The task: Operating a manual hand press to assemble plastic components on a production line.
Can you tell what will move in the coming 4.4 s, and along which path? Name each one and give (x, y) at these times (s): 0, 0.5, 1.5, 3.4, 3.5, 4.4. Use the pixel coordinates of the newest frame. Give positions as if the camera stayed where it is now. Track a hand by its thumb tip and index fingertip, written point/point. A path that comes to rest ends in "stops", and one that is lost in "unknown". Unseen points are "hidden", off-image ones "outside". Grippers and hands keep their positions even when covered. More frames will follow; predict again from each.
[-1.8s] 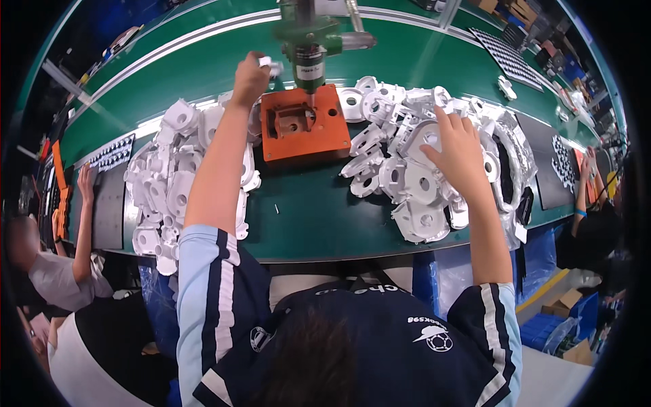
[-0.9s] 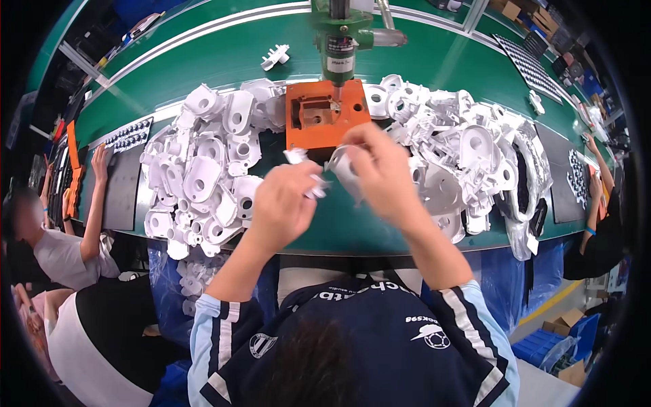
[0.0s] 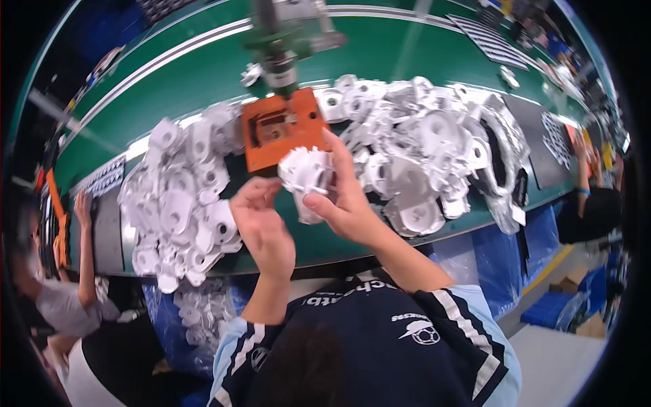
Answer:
white plastic plate with socket: (304, 173) (294, 131) (273, 125) (260, 129) stops
small metal pin: (267, 217) (267, 217) (267, 217) hidden hidden (303, 109)
left hand: (272, 212)/(257, 186) (269, 149)/(270, 135) (283, 148)/(278, 138) (328, 142)/(299, 112) (329, 143)/(299, 112) (314, 157)/(286, 128)
right hand: (306, 202)/(322, 134) (503, 141)/(504, 135) (508, 133)/(508, 126) (320, 216)/(312, 208) (327, 205)/(320, 198) (301, 117)/(304, 110)

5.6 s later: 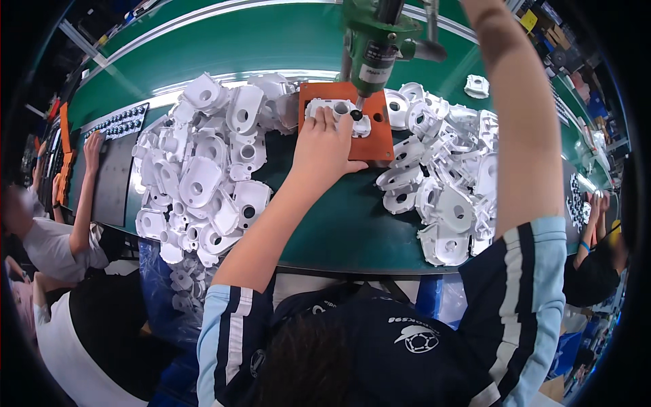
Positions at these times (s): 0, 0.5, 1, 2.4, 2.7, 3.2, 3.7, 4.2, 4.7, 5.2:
white plastic plate with socket: (341, 114) (346, 118) (339, 105) (336, 68) stops
white plastic plate with socket: hidden hidden hidden (238, 60) (389, 162) (367, 193) (382, 190) (380, 189) (377, 211) (401, 212)
white plastic housing cover: hidden hidden hidden (496, 95) (411, 163) (379, 199) (396, 196) (401, 197) (389, 214) (414, 216)
metal press lever with red knob: (432, 16) (472, 128) (420, 15) (429, 23) stops
left hand: (357, 163)/(340, 121) (354, 139)/(334, 102) (331, 105)/(334, 83) (239, 78)/(221, 71) (388, 206)/(380, 166) (361, 234)/(359, 199) (374, 237)/(375, 202) (375, 233)/(378, 202) (334, 226)/(339, 209) (265, 140)/(263, 135)
right hand: outside (462, 268)/(476, 240) outside/(428, 5) (506, 103)/(491, 78) (405, 184)/(432, 136) (386, 204)/(385, 161) (387, 214)/(381, 169) (404, 208)/(394, 164) (385, 220)/(386, 174) (422, 203)/(395, 180)

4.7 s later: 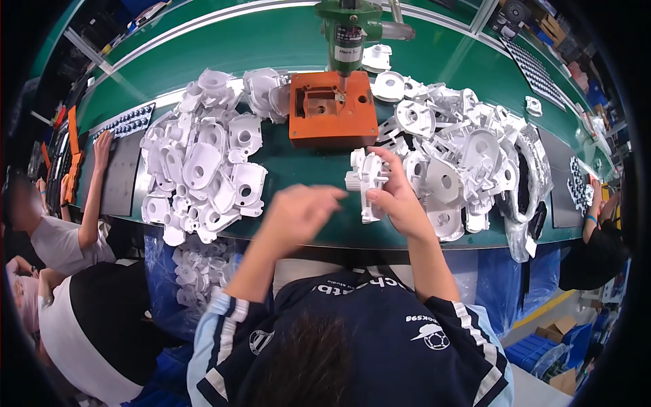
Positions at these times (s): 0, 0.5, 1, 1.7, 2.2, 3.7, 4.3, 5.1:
white plastic plate with socket: (364, 183) (388, 184) (384, 183) (346, 172) (307, 118) (331, 100) stops
white plastic housing cover: (376, 185) (401, 187) (398, 186) hidden hidden hidden hidden hidden
left hand: (324, 198)/(328, 184) (263, 131)/(260, 127) (267, 137)/(264, 137) (343, 190)/(331, 167) (291, 138)/(295, 122) (337, 140)/(327, 110) (339, 140)/(330, 109) (331, 117)/(325, 111)
right hand: (372, 190)/(372, 149) (406, 172)/(381, 155) (403, 167)/(374, 158) (351, 185)/(359, 152) (309, 171)/(309, 166) (534, 161)/(536, 161) (351, 97)/(355, 95) (303, 179)/(304, 173)

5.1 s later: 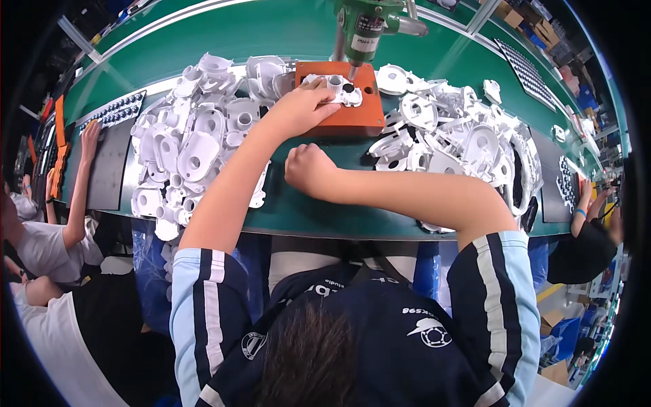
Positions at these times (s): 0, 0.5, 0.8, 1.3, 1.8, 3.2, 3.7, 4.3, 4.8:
white plastic plate with socket: (336, 89) (339, 91) (341, 92) (343, 94) (344, 96) (322, 95) (287, 106) hidden hidden
small black plastic insert: (348, 89) (348, 89) (348, 89) (348, 89) (348, 89) (336, 74) hidden hidden hidden
left hand: (336, 106)/(329, 101) (344, 118)/(335, 93) (345, 118)/(335, 91) (347, 119)/(336, 92) (348, 125)/(337, 98) (330, 88)/(330, 65) (303, 88)/(298, 86) (249, 44)/(254, 33) (240, 43)/(238, 38)
right hand: (303, 170)/(303, 164) (377, 95)/(375, 91) (354, 85)/(358, 84) (359, 108)/(355, 88) (427, 22)/(430, 20) outside (543, 161)/(542, 149) (535, 173)/(537, 184) (535, 182)/(533, 187)

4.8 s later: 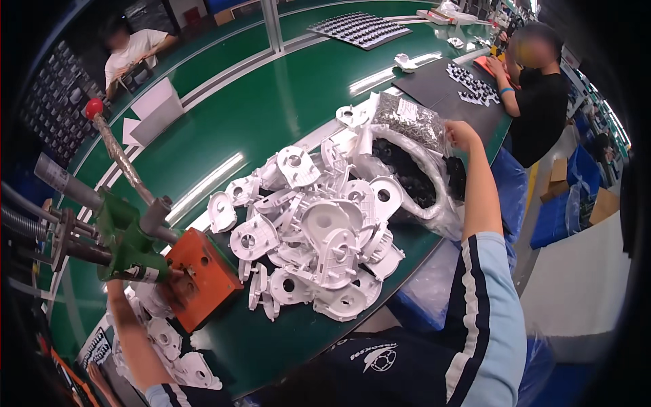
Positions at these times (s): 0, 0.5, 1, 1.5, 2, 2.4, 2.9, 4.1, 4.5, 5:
clear bag of metal pins: (412, 120) (410, 120) (399, 101) (385, 52) outside (256, 374) (239, 378) (231, 383) (231, 380) (239, 386)
left hand: (121, 253)/(117, 248) (190, 391)/(195, 379) (216, 391)/(224, 376) (273, 394)/(241, 362) (309, 378)/(246, 368) (242, 398)/(237, 387) (207, 387)/(226, 381) (207, 393)/(220, 403) (207, 394)/(213, 396) (204, 399)/outside
right hand: (442, 125)/(444, 131) (439, 131)/(444, 137) (424, 70)/(421, 75) outside outside (220, 375)/(242, 370) (231, 399)/(238, 398) (220, 376)/(242, 383) (212, 363)/(237, 375) (220, 368)/(244, 378)

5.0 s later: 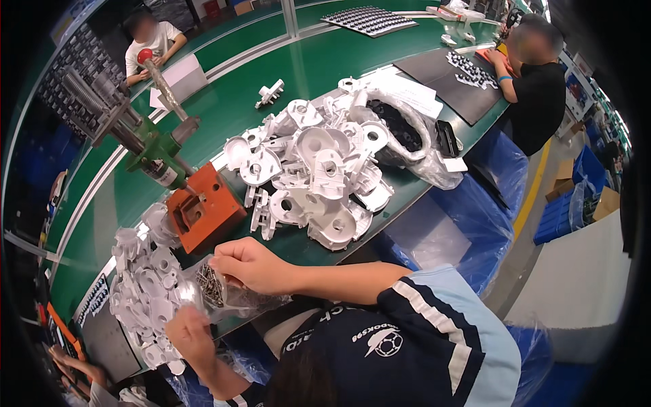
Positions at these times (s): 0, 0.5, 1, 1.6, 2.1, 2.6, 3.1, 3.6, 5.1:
clear bag of metal pins: (224, 290) (254, 278) (250, 309) (273, 299) (291, 288) (299, 289) (296, 278) (292, 265) (298, 240)
left hand: (187, 303)/(201, 322) (175, 275)/(199, 303) (104, 302)/(149, 347) (162, 335)/(193, 338) (269, 345)/(241, 286) (256, 303)/(254, 284) (214, 249)/(226, 267) (210, 232)/(223, 248) (225, 223)/(234, 240)
right hand: (210, 259)/(230, 277) (289, 275)/(302, 299) (297, 276)/(252, 291) (320, 259)/(283, 269) (347, 261)/(309, 261) (350, 268)/(317, 261) (341, 253)/(319, 246) (324, 241)/(312, 234) (339, 202)/(330, 195)

